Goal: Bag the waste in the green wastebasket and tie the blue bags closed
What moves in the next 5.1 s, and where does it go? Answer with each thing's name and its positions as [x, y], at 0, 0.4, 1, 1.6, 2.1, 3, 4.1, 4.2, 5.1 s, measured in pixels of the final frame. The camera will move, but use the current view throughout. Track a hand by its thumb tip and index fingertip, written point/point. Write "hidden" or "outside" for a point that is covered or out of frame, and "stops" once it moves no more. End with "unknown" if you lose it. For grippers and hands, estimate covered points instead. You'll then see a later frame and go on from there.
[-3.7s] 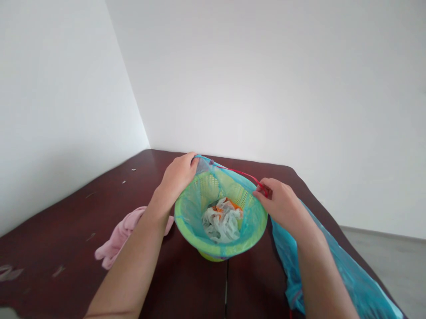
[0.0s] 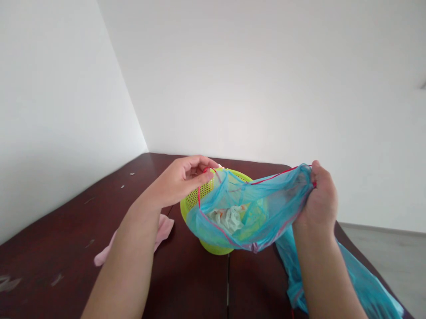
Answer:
blue drawstring bag with waste: [241, 213] [236, 195] [237, 192] [228, 195] [230, 194] [236, 213] [229, 231] [227, 232] [223, 207]
left hand: [218, 175]/[218, 170] [170, 135]/[156, 121] [154, 134]/[142, 114] [121, 135]/[174, 115] unknown
right hand: [311, 162]/[315, 183] [341, 162]/[332, 177] [348, 162]/[340, 139] [362, 156]/[294, 151] [343, 159]/[325, 147] [297, 176]/[278, 189] [314, 186]/[276, 183] [258, 222]/[247, 200] [255, 185]/[252, 190]

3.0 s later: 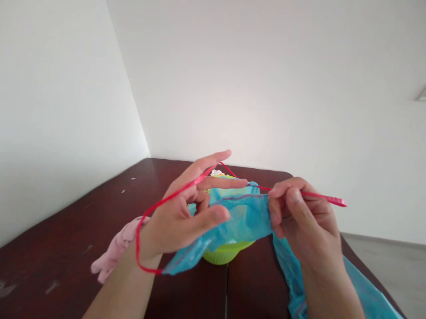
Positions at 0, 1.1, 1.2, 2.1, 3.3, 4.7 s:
blue drawstring bag with waste: [232, 220] [224, 237] [221, 238] [220, 214] [218, 230] [219, 215]
left hand: [222, 200]/[222, 155] [217, 185]/[241, 172] [201, 171]/[233, 164] [163, 140]/[188, 141] [155, 154]/[164, 180] [153, 132]/[186, 153]
right hand: [290, 185]/[272, 197] [303, 196]/[270, 192] [251, 229]/[242, 207] [252, 192]/[249, 197] [225, 211]/[227, 227] [302, 191]/[285, 199]

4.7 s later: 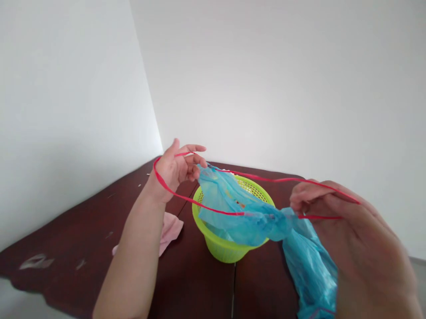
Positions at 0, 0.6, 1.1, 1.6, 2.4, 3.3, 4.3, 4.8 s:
blue drawstring bag with waste: [236, 213] [258, 204] [262, 203] [265, 226] [248, 238] [261, 234] [240, 222] [253, 239]
left hand: [175, 130]/[203, 151] [160, 126]/[193, 145] [192, 156]/[181, 116] [232, 179]/[215, 134] [232, 174]/[266, 205] [236, 181]/[226, 213] [213, 157]/[234, 173] unknown
right hand: [326, 194]/[307, 201] [394, 184]/[406, 155] [342, 181]/outside [316, 206]/[378, 163] [247, 245]/[251, 256] [295, 195]/[286, 211] [283, 232]/[283, 246] [260, 219]/[245, 197]

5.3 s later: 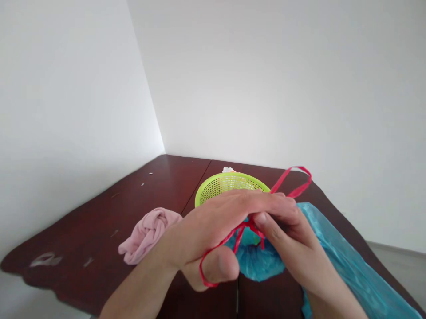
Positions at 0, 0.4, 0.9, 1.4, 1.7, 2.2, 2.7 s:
blue drawstring bag with waste: [256, 253] [266, 209] [250, 215] [246, 213] [246, 213] [249, 207] [245, 206]
left hand: [252, 278]/[295, 200] [214, 241]/[294, 246] [237, 186]/[244, 199] [235, 195]/[238, 188] [240, 188]/[257, 181] [239, 206]/[253, 177] [243, 198]/[236, 170]
right hand: [251, 215]/[242, 212] [280, 172]/[275, 189] [293, 166]/[295, 183] [324, 173]/[315, 197] [253, 197]/[262, 176] [263, 195]/[264, 173] [251, 214]/[237, 211]

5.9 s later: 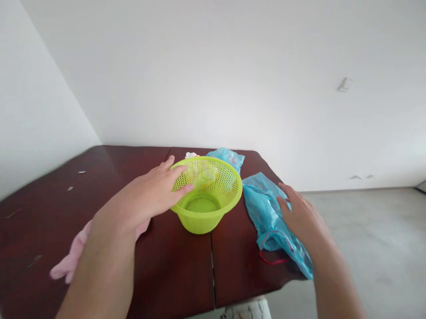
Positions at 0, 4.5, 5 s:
empty blue drawstring bag: [273, 220] hidden [207, 219]

